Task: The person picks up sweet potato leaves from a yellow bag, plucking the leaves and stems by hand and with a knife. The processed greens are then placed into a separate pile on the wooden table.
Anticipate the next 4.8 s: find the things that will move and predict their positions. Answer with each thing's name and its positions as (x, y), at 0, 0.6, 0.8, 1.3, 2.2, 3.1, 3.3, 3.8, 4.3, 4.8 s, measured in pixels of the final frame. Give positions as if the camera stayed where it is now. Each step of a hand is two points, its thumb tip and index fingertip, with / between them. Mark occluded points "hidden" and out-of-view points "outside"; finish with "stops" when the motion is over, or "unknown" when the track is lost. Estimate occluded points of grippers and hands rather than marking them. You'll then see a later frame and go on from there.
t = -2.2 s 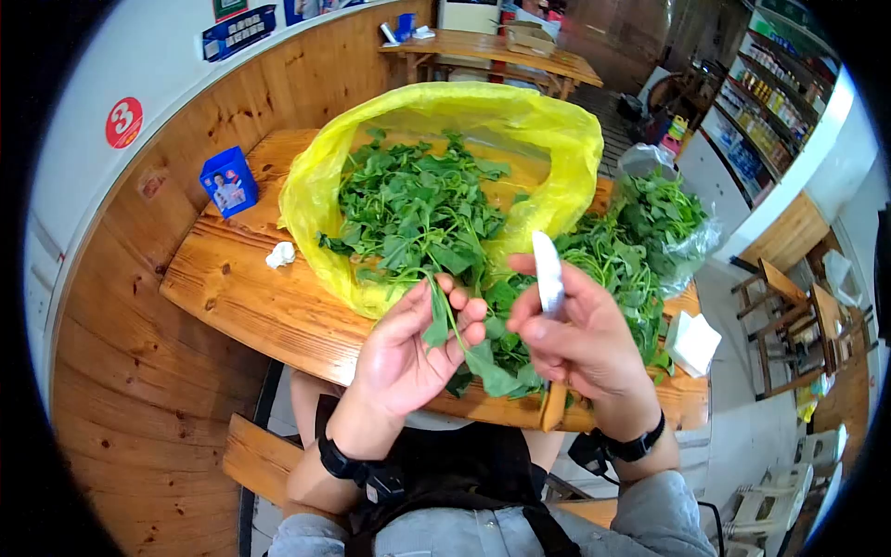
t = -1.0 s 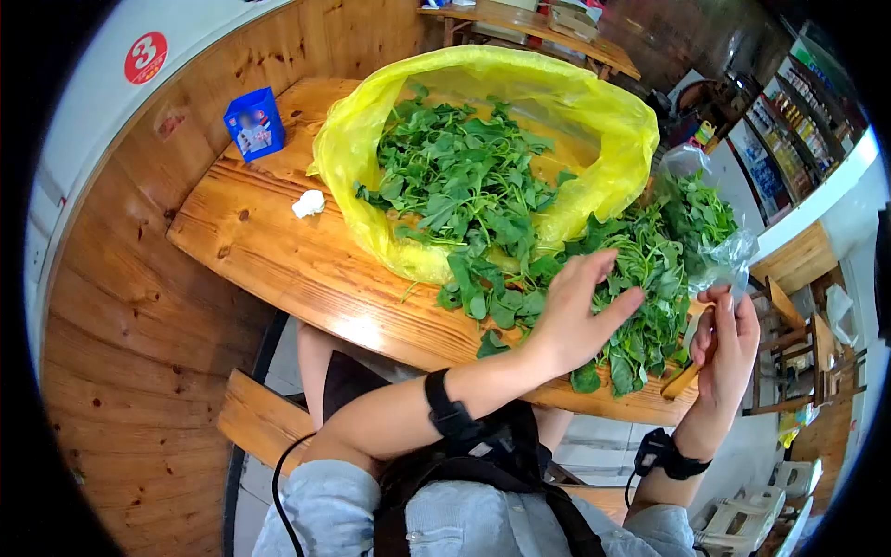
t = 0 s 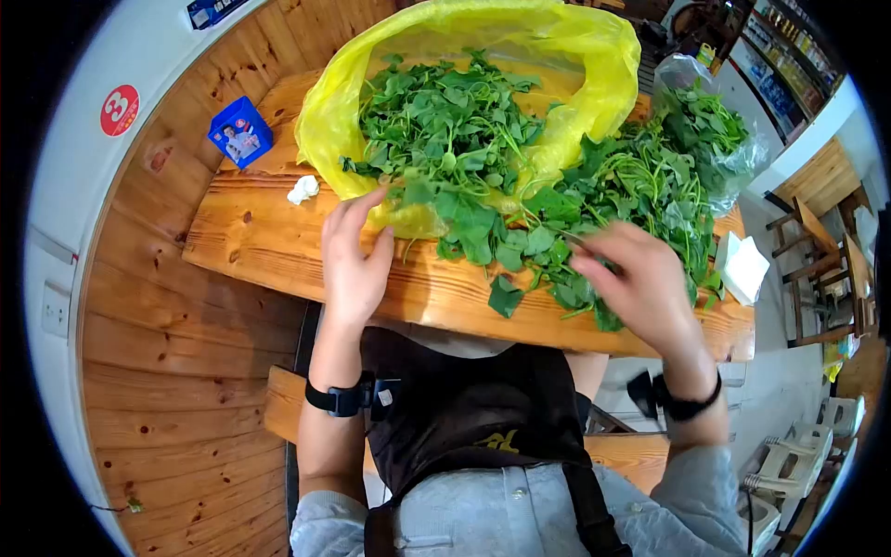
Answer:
small knife with wooden handle: (601, 259) (629, 183) (613, 150) (664, 34) hidden hidden hidden (582, 23) outside outside
small bunch of sweet potato leaves and stems: (466, 212) (534, 228) (544, 196) (545, 10) outside (430, 145) (374, 147) (429, 56) outside (411, 26)
left hand: (384, 230)/(383, 195) (441, 275)/(451, 247) (518, 189)/(526, 172) outside/(554, 7) outside (441, 138)/(442, 137) (384, 138)/(389, 141) (446, 55)/(452, 36) outside (442, 19)/(443, 22)
right hand: (588, 263)/(591, 250) (571, 190)/(566, 174) (561, 160)/(560, 150) (660, 26)/(664, 53) outside (559, 108)/(603, 148) (550, 156)/(572, 157) (536, 18)/(540, 40) outside outside/(446, 17)

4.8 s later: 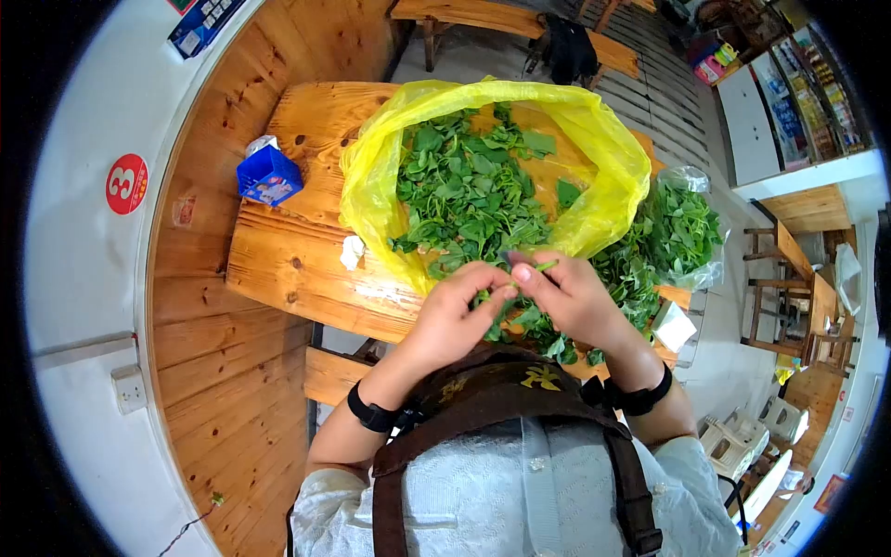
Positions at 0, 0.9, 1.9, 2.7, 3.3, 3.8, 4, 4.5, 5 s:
small knife with wooden handle: (536, 274) hidden (546, 283) (513, 243) (498, 225) (564, 240) (564, 267) (579, 257) (528, 258)
small bunch of sweet potato leaves and stems: (490, 304) (397, 309) (475, 289) (419, 295) (389, 298) (465, 297) (459, 291) (433, 288) (469, 317)
left hand: (509, 296)/(507, 287) (405, 290)/(406, 284) (481, 278)/(489, 244) (443, 303)/(460, 287) (401, 277)/(400, 274) (479, 260)/(491, 261) (460, 244)/(474, 244) (426, 245)/(448, 245) (477, 271)/(490, 274)
right hand: (519, 272)/(509, 269) (469, 273)/(484, 270) (530, 276)/(515, 275) (507, 339)/(521, 345) (479, 233)/(494, 241) (537, 227)/(537, 234) (522, 263)/(520, 257) (576, 221)/(550, 208) (496, 259)/(512, 266)

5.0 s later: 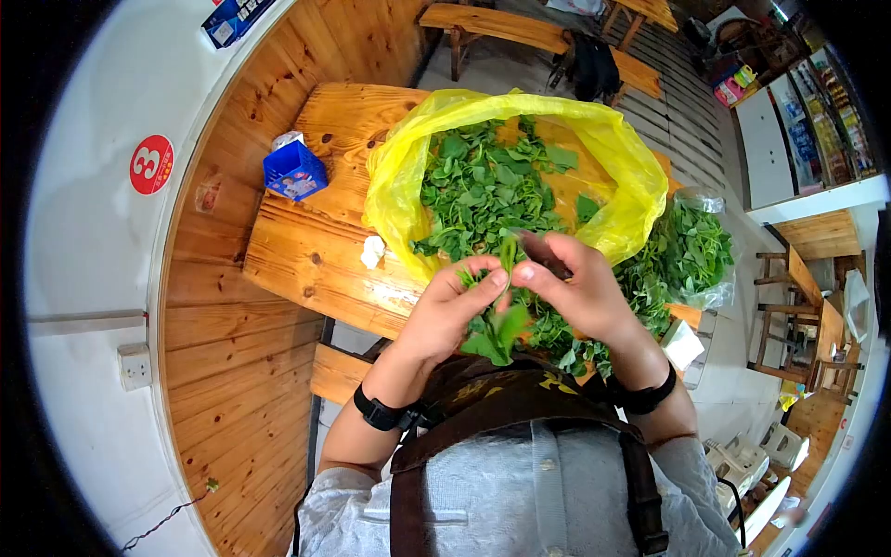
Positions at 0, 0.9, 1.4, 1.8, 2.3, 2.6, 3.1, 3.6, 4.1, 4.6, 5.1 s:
small knife with wooden handle: (550, 265) hidden hidden (579, 218) (587, 261) (587, 291) (527, 219) (575, 182) (608, 253) hidden hidden
small bunch of sweet potato leaves and stems: (490, 317) (374, 288) (391, 287) (402, 299) (452, 321) (429, 323) (404, 320) (393, 320) (439, 314) (439, 309) (427, 308)
large tangled handful of sweet potato greens: hidden hidden hidden hidden hidden hidden (483, 186) (508, 183) (556, 196) (540, 195) (629, 171)
left hand: (501, 273)/(513, 277) (378, 248)/(385, 256) (364, 264)/(374, 259) (413, 269)/(407, 275) (479, 273)/(498, 274) (443, 270)/(458, 270) (403, 271)/(420, 270) (392, 271)/(407, 271) (465, 266)/(475, 264) (467, 260)/(473, 254) (447, 261)/(455, 256)
right hand: (521, 263)/(533, 272) (543, 305)/(555, 295) (510, 236)/(511, 198) (565, 204)/(551, 198) (573, 264)/(560, 250) (571, 308)/(559, 301) (496, 243)/(481, 197) (544, 170)/(529, 160) (590, 204)/(559, 170) (565, 224)/(560, 199) (669, 223)/(679, 166)

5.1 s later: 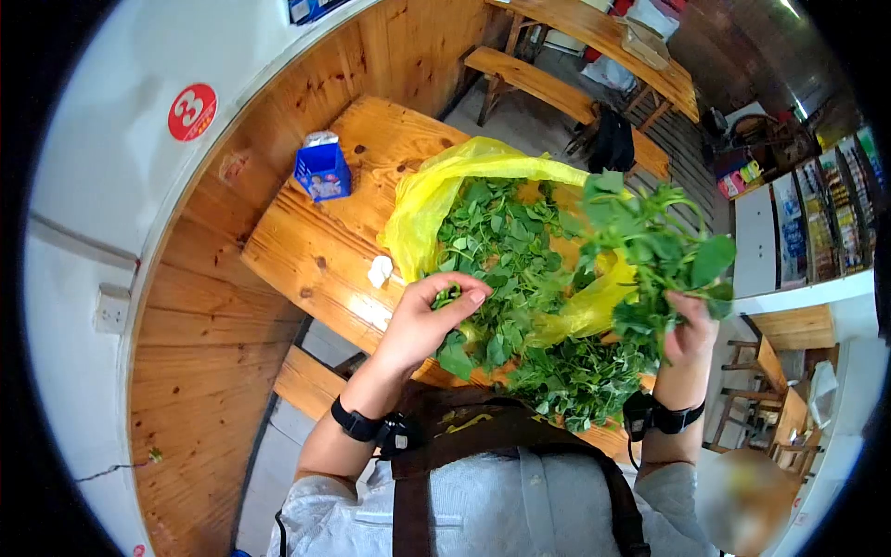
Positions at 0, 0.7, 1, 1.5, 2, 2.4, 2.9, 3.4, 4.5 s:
small knife with wooden handle: hidden (681, 280) (687, 268) (687, 273) (673, 283) (631, 249) (589, 260) hidden (611, 307)
small bunch of sweet potato leaves and stems: (451, 334) (449, 334) (450, 335) (448, 341) (439, 343) (407, 351) (400, 347) (412, 342) (529, 319)
large tangled handful of sweet potato greens: (647, 253) (666, 217) (647, 230) (633, 242) (627, 247) (534, 258) hidden hidden hidden
left hand: (480, 296)/(486, 294) (478, 292)/(484, 293) (479, 296)/(485, 297) (476, 300)/(482, 302) (465, 302)/(471, 304) (424, 317)/(430, 319) (412, 313)/(417, 317) (424, 308)/(429, 311) (556, 317)/(552, 278)
right hand: (668, 299)/(684, 255) (722, 231)/(695, 191) (744, 203)/(667, 185) (742, 209)/(653, 198) (717, 233)/(645, 192) (607, 240)/(619, 208) (573, 259)/(574, 260) (506, 254)/(513, 250) (572, 294)/(572, 280)

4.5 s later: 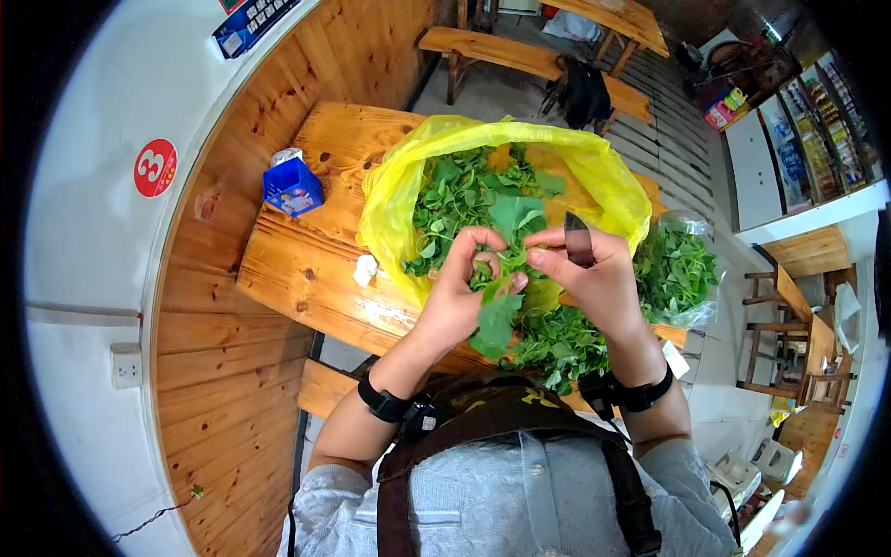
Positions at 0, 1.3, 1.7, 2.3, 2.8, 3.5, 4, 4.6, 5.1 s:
small knife with wooden handle: (581, 265) (584, 302) (576, 321) (549, 344) (559, 365) hidden hidden (543, 217) (594, 256)
small bunch of sweet potato leaves and stems: (493, 292) (513, 287) (507, 303) (502, 328) (498, 305) (425, 301) (372, 372) (387, 358) (452, 320)
handful of long-stemmed sweet potato greens: hidden hidden hidden hidden hidden hidden (450, 191) (480, 226) (539, 242)
left hand: (524, 285)/(514, 243) (527, 287)/(527, 266) (524, 300)/(525, 289) (478, 334)/(501, 315) (471, 326)/(496, 320) (436, 283)/(432, 283) (373, 345)/(370, 346) (393, 330)/(391, 333) (478, 292)/(478, 282)
right hand: (533, 257)/(530, 243) (569, 268)/(564, 292) (555, 284)/(549, 313) (516, 315)/(518, 339) (537, 347)/(561, 373) (523, 229)/(526, 230) (442, 189)/(439, 149) (504, 214)/(502, 207) (562, 233)/(547, 213)

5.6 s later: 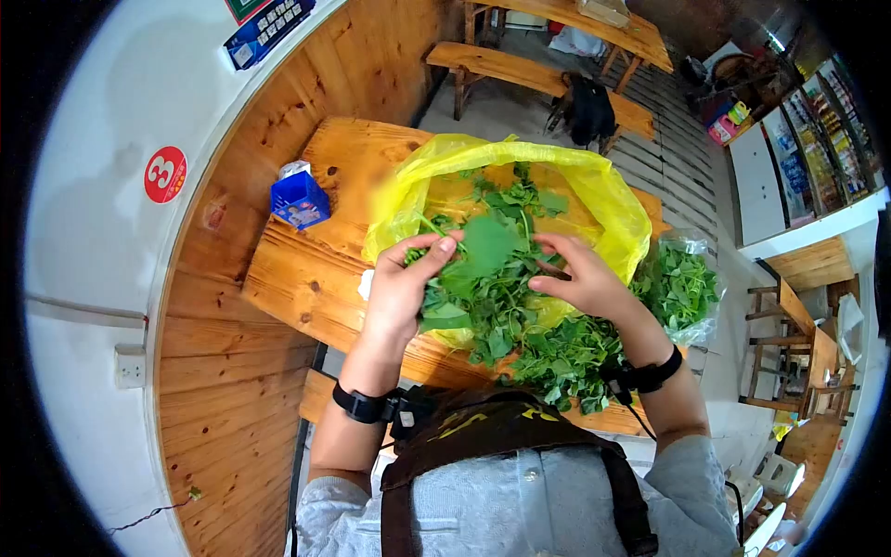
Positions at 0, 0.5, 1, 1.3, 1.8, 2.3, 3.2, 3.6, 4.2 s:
small knife with wooden handle: (570, 274) (546, 269) hidden hidden hidden (554, 292) (546, 334) (578, 310) (523, 328)
small bunch of sweet potato leaves and stems: (443, 285) (478, 318) (488, 385) (410, 340) (382, 353) (429, 341) (455, 356) (445, 352) (466, 355)
left hand: (450, 244)/(454, 233) (489, 294)/(490, 288) (461, 372)/(479, 357) (405, 321)/(404, 312) (382, 340)/(381, 336) (458, 299)/(466, 303) (463, 331)/(486, 316) (454, 317)/(467, 313) (485, 337)/(488, 324)
right hand: (537, 278)/(541, 239) (523, 268)/(531, 280) (502, 374)/(529, 404) (539, 363)/(552, 358) (499, 275)/(500, 270) (519, 299)/(516, 284) (504, 354)/(499, 317) (536, 303)/(532, 290) (502, 313)/(519, 342)

